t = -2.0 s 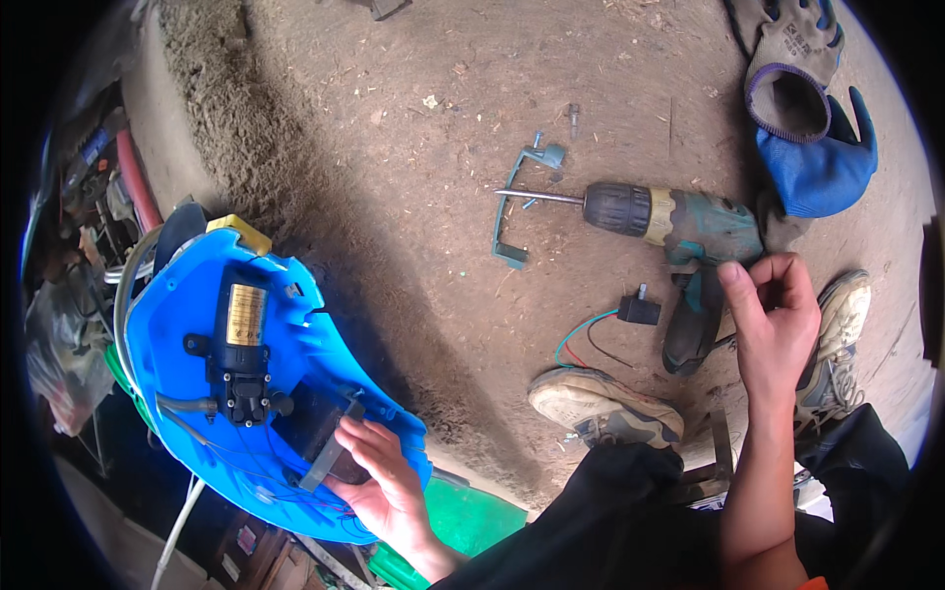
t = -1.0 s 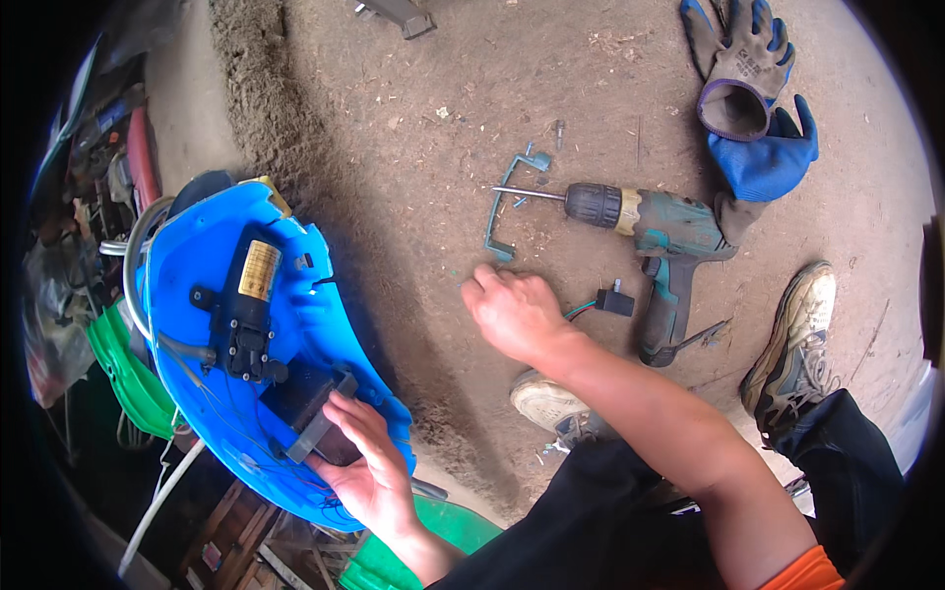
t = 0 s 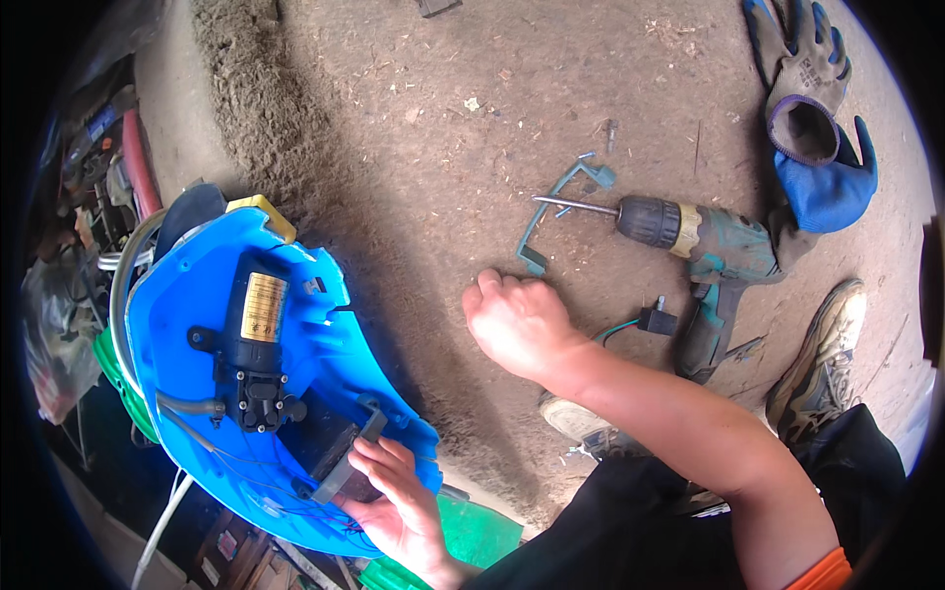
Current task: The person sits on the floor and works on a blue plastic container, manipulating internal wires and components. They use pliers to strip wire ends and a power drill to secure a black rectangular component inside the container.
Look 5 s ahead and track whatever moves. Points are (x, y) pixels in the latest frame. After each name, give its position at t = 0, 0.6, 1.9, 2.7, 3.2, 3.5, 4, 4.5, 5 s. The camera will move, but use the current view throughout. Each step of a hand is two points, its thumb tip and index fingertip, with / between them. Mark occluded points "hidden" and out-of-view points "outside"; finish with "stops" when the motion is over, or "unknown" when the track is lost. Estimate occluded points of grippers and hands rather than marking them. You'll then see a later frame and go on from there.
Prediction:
teal cordless power drill: (716, 248) (716, 248) (716, 248) (716, 248) (716, 248) (711, 250) (734, 318) (596, 444) (565, 451)
right hand: (488, 315)/(494, 310) (494, 308)/(500, 304) (387, 408)/(387, 401) (395, 410)/(387, 400) (740, 285)/(766, 305) (694, 311)/(735, 304) (699, 367)/(731, 318) (613, 469)/(611, 423) (578, 482)/(573, 433)

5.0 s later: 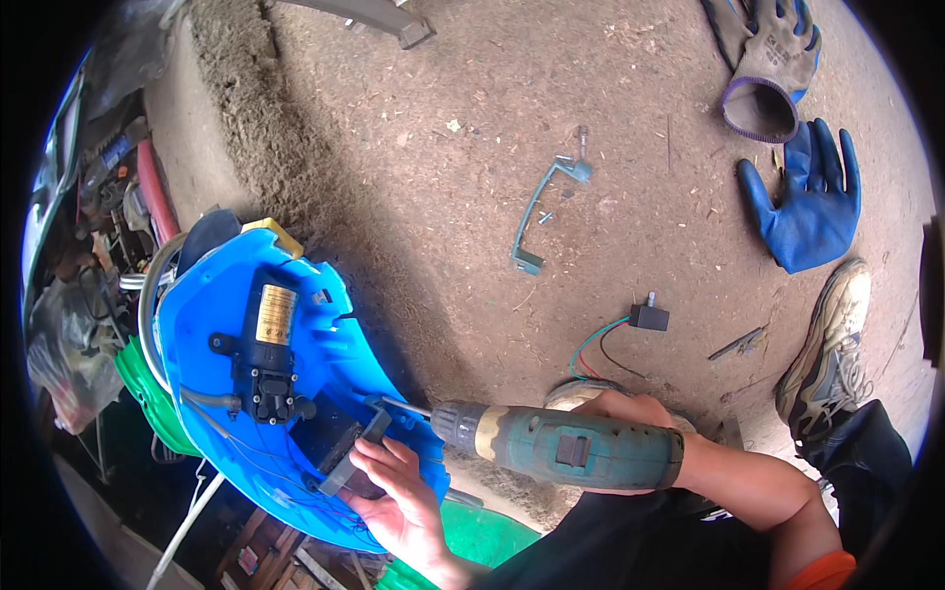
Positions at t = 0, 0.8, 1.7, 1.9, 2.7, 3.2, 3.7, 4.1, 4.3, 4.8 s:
teal cordless power drill: (558, 445) (546, 446) (542, 443) (543, 442) (534, 432) (537, 446) (534, 464) stops
left hand: (334, 481)/(381, 439) (337, 483)/(385, 439) (345, 492)/(383, 442) (345, 495)/(378, 443) (343, 483)/(378, 423) (346, 496)/(377, 434) (349, 497)/(373, 438) (349, 495)/(377, 438) (348, 498)/(367, 441) (350, 497)/(361, 446)
right hand: (576, 478)/(568, 429) (565, 485)/(566, 436) (562, 484)/(565, 440) (560, 484)/(567, 442) (550, 471)/(546, 440) (551, 487)/(547, 444) (558, 494)/(547, 451) (562, 496)/(549, 455) (559, 499)/(543, 464) (560, 490)/(545, 455)

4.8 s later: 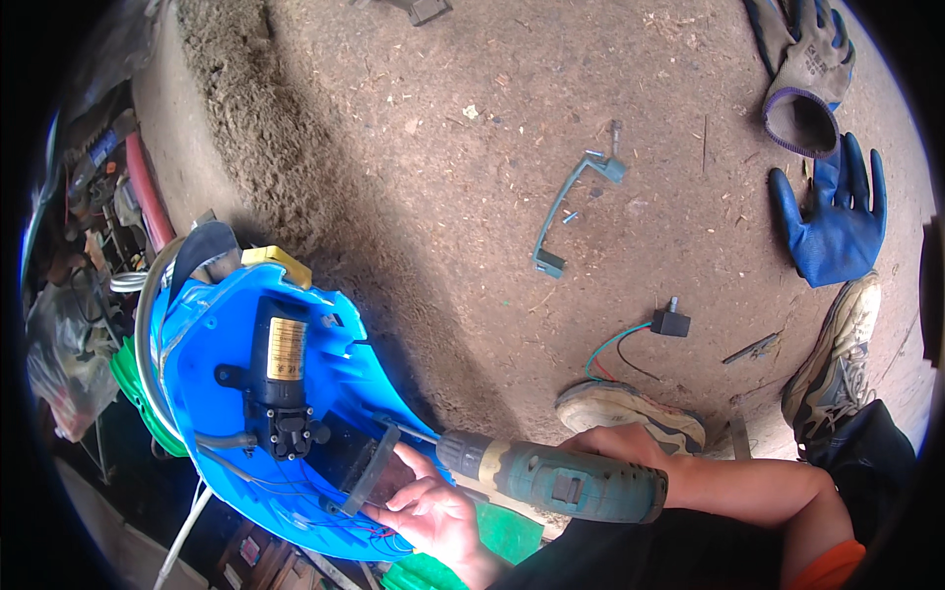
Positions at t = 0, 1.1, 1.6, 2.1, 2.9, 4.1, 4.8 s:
teal cordless power drill: (552, 478) (552, 461) (550, 463) (549, 462) (544, 514) (531, 488) (563, 457)
dark grey retaining bracket: (372, 471) (371, 471) (370, 472) (369, 471) (366, 471) (357, 451) (358, 455)
left hand: (360, 505)/(369, 452) (362, 507)/(376, 453) (358, 505)/(364, 457) (359, 504)/(367, 457) (360, 503)/(372, 457) (366, 490)/(400, 438) (397, 501)/(325, 491)
right hand: (575, 495)/(561, 461) (580, 481)/(569, 441) (579, 484)/(569, 446) (576, 482)/(566, 442) (586, 520)/(565, 484) (574, 498)/(560, 463) (584, 469)/(576, 438)

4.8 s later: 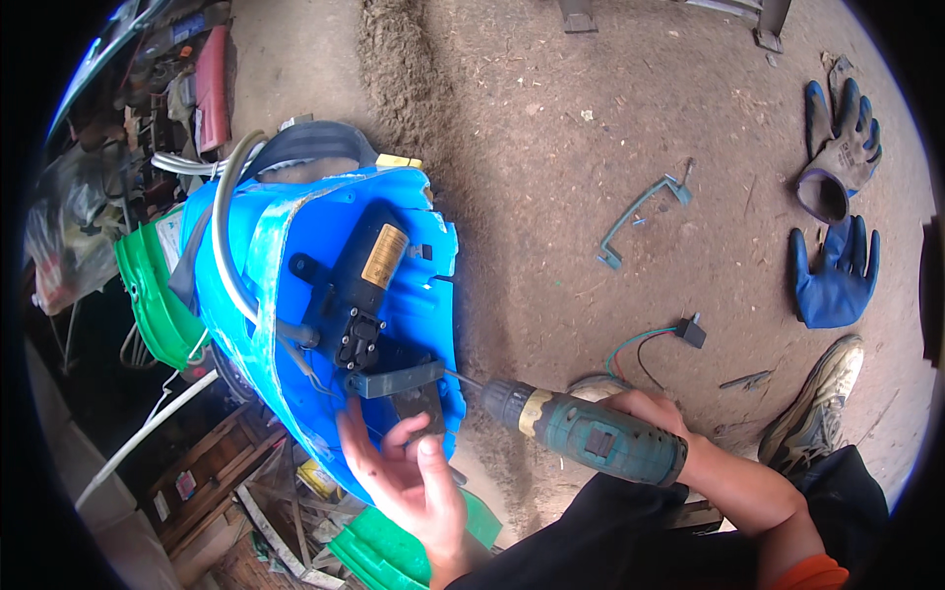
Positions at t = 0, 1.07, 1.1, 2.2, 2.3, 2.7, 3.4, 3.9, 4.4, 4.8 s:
teal cordless power drill: (583, 431) (584, 409) (584, 410) (569, 439) (568, 441) (557, 472) (559, 472) (557, 464) (559, 451) (560, 443)
dark grey retaining bracket: (396, 382) (422, 417) (421, 418) (404, 419) (404, 422) (383, 422) (379, 414) stops
left hand: (425, 437)/(343, 414) (412, 524)/(403, 508) (411, 528)/(400, 509) (382, 463)/(414, 404) (384, 463)/(416, 403) (365, 452)/(408, 398) (369, 454)/(410, 391) (368, 454)/(402, 397) (369, 456)/(400, 399) (365, 462)/(404, 403)
right hand: (598, 447)/(600, 413) (591, 442)/(596, 402) (590, 443)/(596, 403) (583, 463)/(580, 427) (583, 465)/(578, 429) (576, 484)/(569, 452) (583, 485)/(577, 448) (578, 483)/(573, 444) (584, 455)/(573, 430) (586, 461)/(579, 424)

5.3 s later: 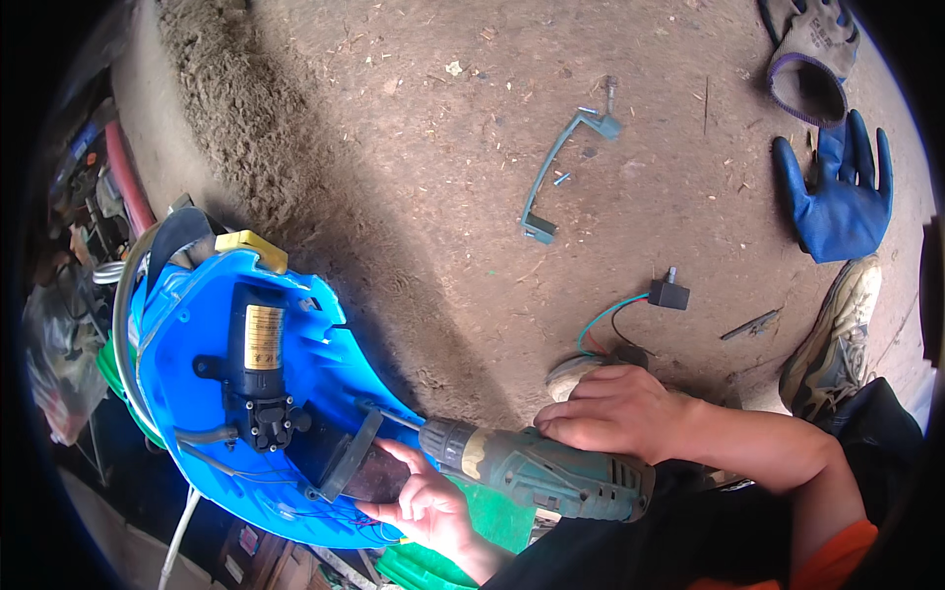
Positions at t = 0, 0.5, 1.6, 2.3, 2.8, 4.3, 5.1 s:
teal cordless power drill: (534, 471) (536, 464) (534, 467) (535, 477) (531, 459) (594, 411) (803, 230)
dark grey retaining bracket: (353, 456) (359, 453) (359, 463) (357, 467) (357, 464) (352, 396) (537, 226)
left hand: (356, 507)/(377, 442) (356, 498)/(382, 435) (356, 498)/(383, 434) (360, 501)/(382, 438) (356, 496)/(380, 437) (429, 424)/(436, 384) (518, 274)/(490, 259)
right hand: (579, 452)/(551, 432) (585, 445)/(555, 426) (576, 468)/(555, 436) (576, 473)/(549, 448) (568, 460)/(550, 436) (605, 432)/(604, 400) (797, 260)/(780, 223)

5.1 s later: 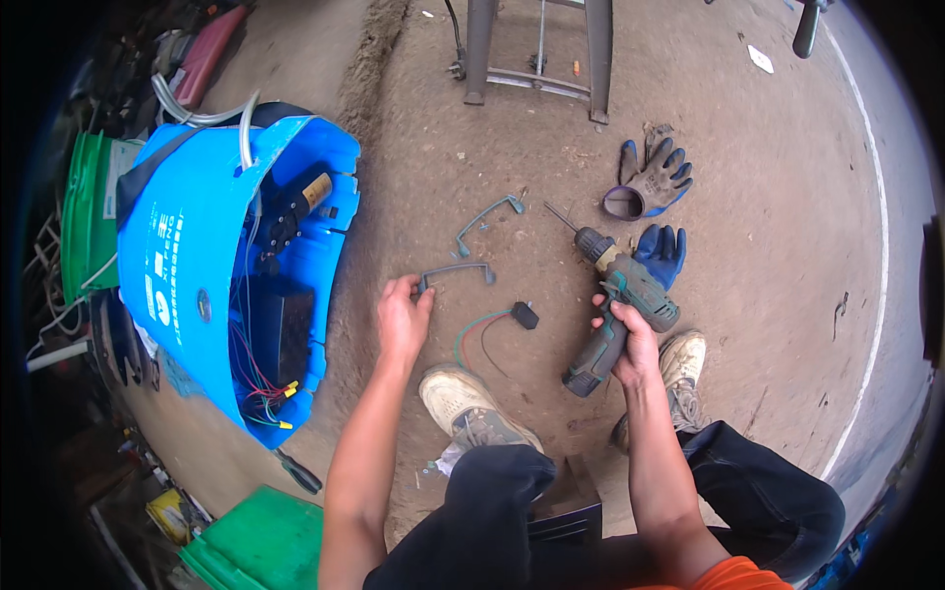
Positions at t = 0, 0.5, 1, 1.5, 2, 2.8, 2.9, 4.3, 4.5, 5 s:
dark grey retaining bracket: (453, 268) (483, 329) (526, 369) (477, 388) (376, 325) (276, 321) (273, 323) (259, 328) (252, 335) (247, 326)
left hand: (428, 296)/(414, 279) (450, 336)/(440, 316) (485, 365)/(464, 334) (442, 370)/(419, 340) (256, 370)/(263, 334) (235, 387)/(233, 348) (233, 390)/(230, 350) (256, 362)/(272, 330) stops
right hand: (617, 305)/(609, 292) (517, 335)/(526, 299) (509, 341)/(490, 323) (450, 359)/(440, 344) (369, 332)/(368, 308) (286, 330)/(280, 307) (278, 335)/(272, 314) (262, 341)/(257, 318) (266, 343)/(261, 327) (257, 339)/(254, 322)

